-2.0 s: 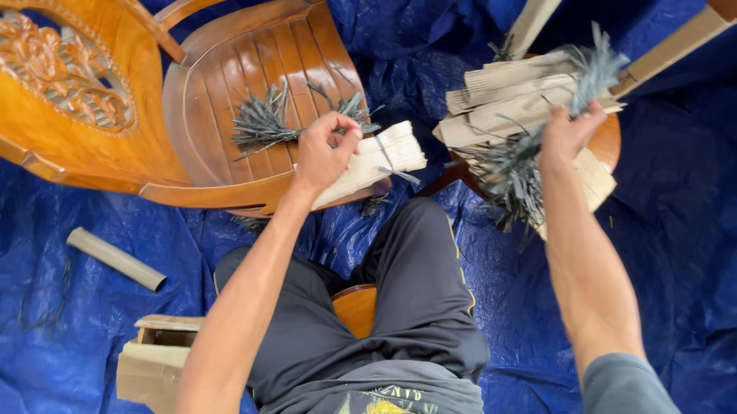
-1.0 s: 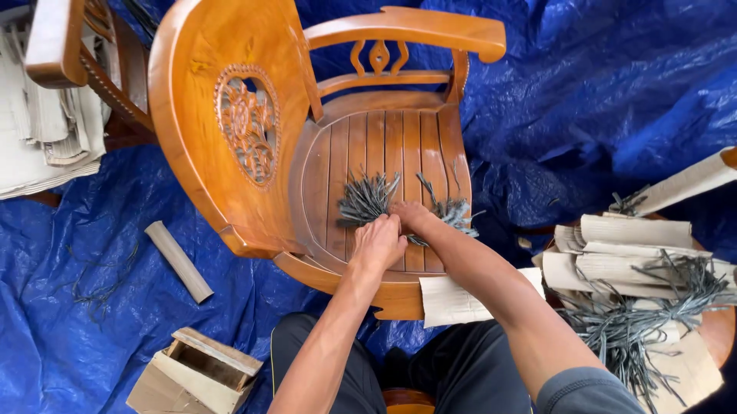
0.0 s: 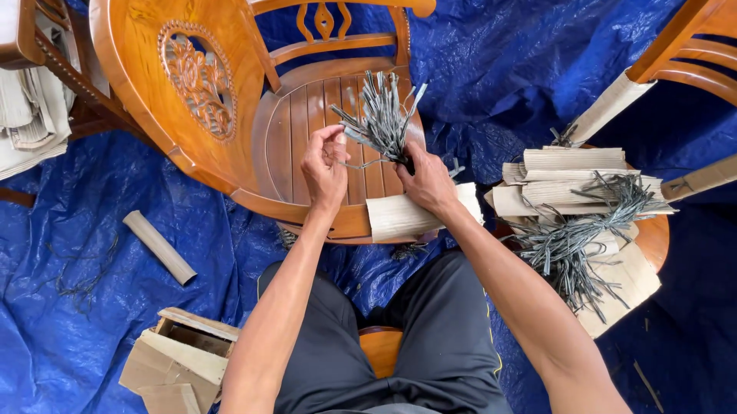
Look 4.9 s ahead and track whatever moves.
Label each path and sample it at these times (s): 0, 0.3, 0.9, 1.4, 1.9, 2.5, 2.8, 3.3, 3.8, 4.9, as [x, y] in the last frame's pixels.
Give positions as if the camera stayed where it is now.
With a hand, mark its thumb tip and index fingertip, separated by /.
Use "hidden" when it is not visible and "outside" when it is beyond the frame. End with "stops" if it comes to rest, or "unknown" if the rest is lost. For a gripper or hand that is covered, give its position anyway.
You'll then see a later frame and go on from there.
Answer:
small bundle of grey plastic ties: [386, 129] [385, 129] [379, 136] [382, 137] [358, 161] stops
short corrugated cardboard piece: [417, 213] [417, 213] [417, 213] [417, 213] [417, 213] [433, 203] stops
long grey plastic tie strip: hidden hidden [331, 136] [265, 39] [379, 134] [442, 262] [412, 252] [399, 239] [401, 233] [402, 234]
left hand: [343, 136]/[343, 130] [354, 143]/[356, 133] [327, 130]/[332, 123] [179, 27]/[193, 15] [369, 131]/[373, 125] [432, 219]/[426, 183] [433, 228]/[426, 184] [427, 194]/[411, 177] [412, 178]/[407, 180] [416, 177]/[410, 179]
right hand: [397, 165]/[403, 153] [397, 166]/[402, 153] [396, 167]/[399, 163] [399, 169]/[401, 161] [402, 159]/[400, 129] [447, 265]/[438, 263] [414, 259]/[408, 261] [404, 221]/[401, 222] [408, 219]/[408, 222] [411, 221]/[409, 225]

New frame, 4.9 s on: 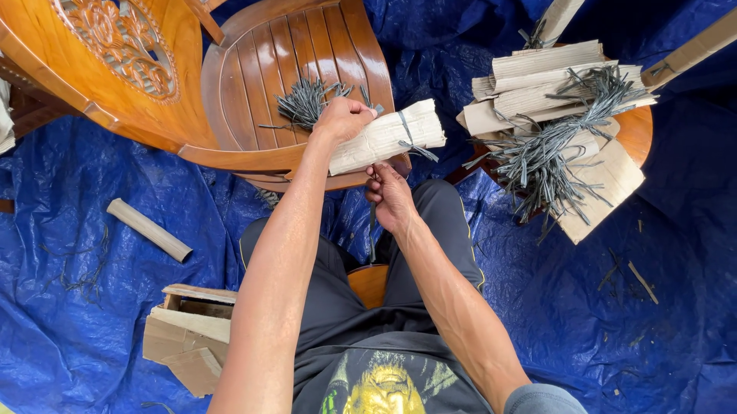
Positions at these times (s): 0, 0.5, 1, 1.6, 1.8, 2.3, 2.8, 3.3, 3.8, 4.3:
long grey plastic tie strip: [373, 178] [388, 169] [411, 151] [370, 136] [368, 135] [433, 150] [416, 148] [447, 172] [471, 191] [418, 159]
left hand: [376, 117]/[373, 121] [383, 76]/[383, 85] [379, 112]/[378, 115] [382, 153]/[378, 150] [380, 151]/[378, 148] [366, 140]/[358, 111] [397, 151]/[404, 134] [392, 152]/[404, 134] [393, 151]/[404, 132] [390, 153]/[399, 129]
right hand: [379, 164]/[378, 168] [403, 183]/[399, 172] [405, 146]/[399, 138] [382, 131]/[388, 131] [379, 132]/[384, 132] [433, 145]/[432, 148] [411, 151]/[416, 155] [440, 161]/[437, 175] [464, 178]/[457, 179] [399, 154]/[405, 156]

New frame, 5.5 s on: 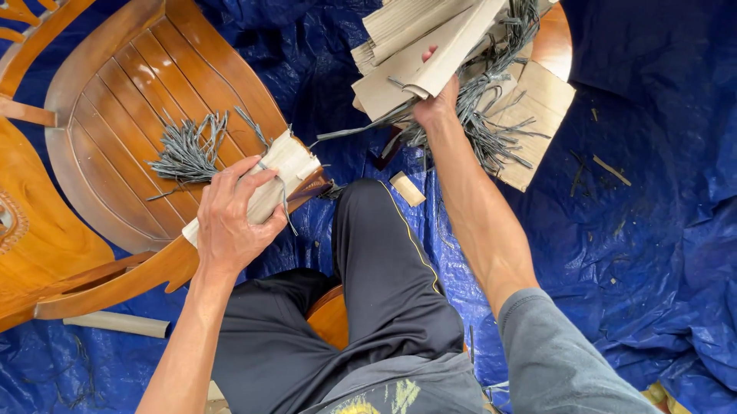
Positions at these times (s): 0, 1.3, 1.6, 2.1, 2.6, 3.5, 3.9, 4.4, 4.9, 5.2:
short corrugated cardboard piece: [263, 186] [261, 183] [264, 188] [257, 187] [255, 185] [111, 246] [189, 242] [147, 225] [81, 222] [130, 176]
long corrugated cardboard piece: hidden hidden hidden outside [398, 60] [225, 225] [257, 203] [229, 233] [230, 218] [225, 218]
narrow rolled corrugated cardboard: [458, 46] [493, 53] stops
long grey plastic tie strip: [368, 124] [351, 12] [353, 31] [463, 35] [411, 179] [226, 309] [251, 299] [256, 222] [229, 210] [233, 213]
short knotted grey plastic tie: [282, 195] [280, 193] [282, 198] [276, 194] [278, 192] [165, 221] [227, 224] [195, 203] [128, 191] [168, 153]
left hand: [277, 207]/[272, 174] [285, 197]/[268, 170] [286, 203]/[269, 175] [284, 201]/[265, 175] [288, 195]/[263, 169] [161, 228]/[122, 206] [230, 238]/[207, 212] [200, 215]/[168, 191] [141, 200]/[94, 180] [179, 169]/[149, 144]
right hand: [439, 52]/[433, 49] [355, 23]/outside [363, 44]/[374, 28] [437, 37]/[438, 34] [393, 159]/[397, 152] [192, 280]/[209, 284] [222, 283]/[221, 287] [266, 233]/[255, 195] [250, 232]/[225, 184] [248, 232]/[223, 187]

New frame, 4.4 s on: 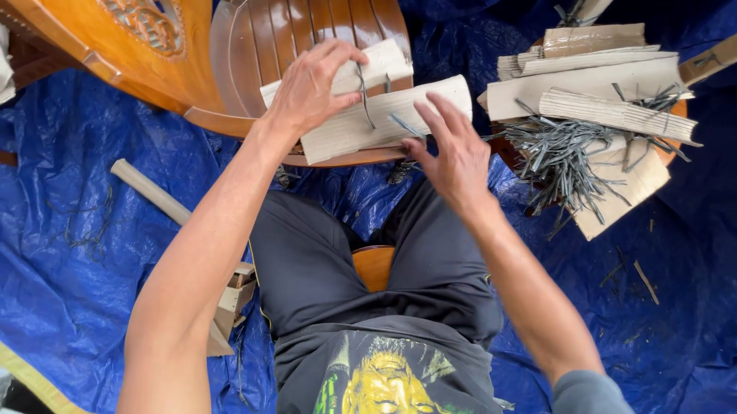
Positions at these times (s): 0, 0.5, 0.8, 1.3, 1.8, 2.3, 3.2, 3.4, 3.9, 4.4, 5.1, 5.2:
short corrugated cardboard piece: [342, 75] [292, 41] [314, 42] [321, 47] [321, 98] stops
long corrugated cardboard piece: [386, 120] [383, 115] [381, 113] [388, 119] [388, 120] [388, 110] [384, 109] [382, 113] [376, 121] [381, 121] [373, 131] [375, 131]
long grey plastic tie strip: [405, 125] [379, 112] [382, 115] [389, 127] [388, 126] [423, 109] [478, 80] [465, 80] [468, 138] [443, 83] [440, 162] [437, 161]
short knotted grey plastic tie: [363, 90] [320, 55] [342, 55] [320, 31] [300, 8] [278, 11] stops
left hand: [361, 101]/[360, 64] [325, 67]/[315, 28] [342, 71]/[340, 37] [337, 79]/[332, 41] [306, 35]/[315, 21] [405, 108]/[394, 88] [407, 128]/[395, 89] [414, 127]/[408, 85] [429, 129]/[417, 83] [430, 134]/[417, 88] [416, 91]/[409, 98] [415, 91]/[409, 95]
right hand: [405, 140]/[421, 102] [383, 138]/[390, 90] [382, 137]/[390, 90] [388, 144]/[395, 97] [388, 142]/[395, 97] [424, 109]/[422, 78] [466, 97]/[470, 82] [461, 97]/[468, 84] [463, 139]/[454, 146] [431, 120]/[437, 104] [433, 100]/[422, 93] [434, 98]/[424, 94]

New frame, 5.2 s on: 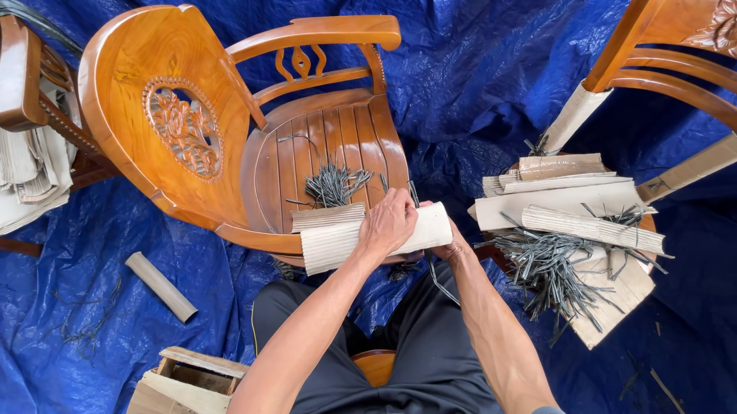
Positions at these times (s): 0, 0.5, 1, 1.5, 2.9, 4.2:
long grey plastic tie strip: [432, 265] [431, 268] [422, 263] [422, 252] [417, 205] [421, 219]
left hand: [411, 207]/[405, 209] [410, 208]/[418, 206] [416, 206]/[419, 200] [419, 205]/[416, 193] [419, 211]/[423, 207] [420, 220]/[428, 202]
right hand: [427, 208]/[418, 203] [421, 210]/[410, 205] [430, 231]/[426, 235] [433, 259]/[429, 256] [424, 211]/[419, 199] [431, 225]/[434, 216]

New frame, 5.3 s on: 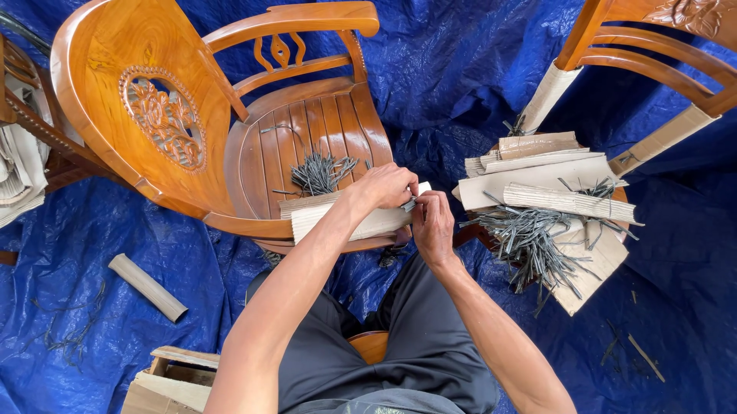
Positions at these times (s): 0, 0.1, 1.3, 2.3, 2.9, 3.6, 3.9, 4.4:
left hand: [403, 194]/[413, 196] [405, 194]/[411, 195] [409, 195]/[419, 188] [411, 225]/[417, 217] [407, 228]/[414, 221] [410, 239]/[413, 244] [413, 268]/[419, 267] [410, 232]/[417, 231]
right hand: [419, 204]/[421, 200] [419, 204]/[422, 200] [434, 209]/[431, 206] [414, 196]/[420, 199] [414, 195]/[420, 198] [424, 195]/[430, 197] [425, 201]/[432, 204] [417, 207]/[421, 203]

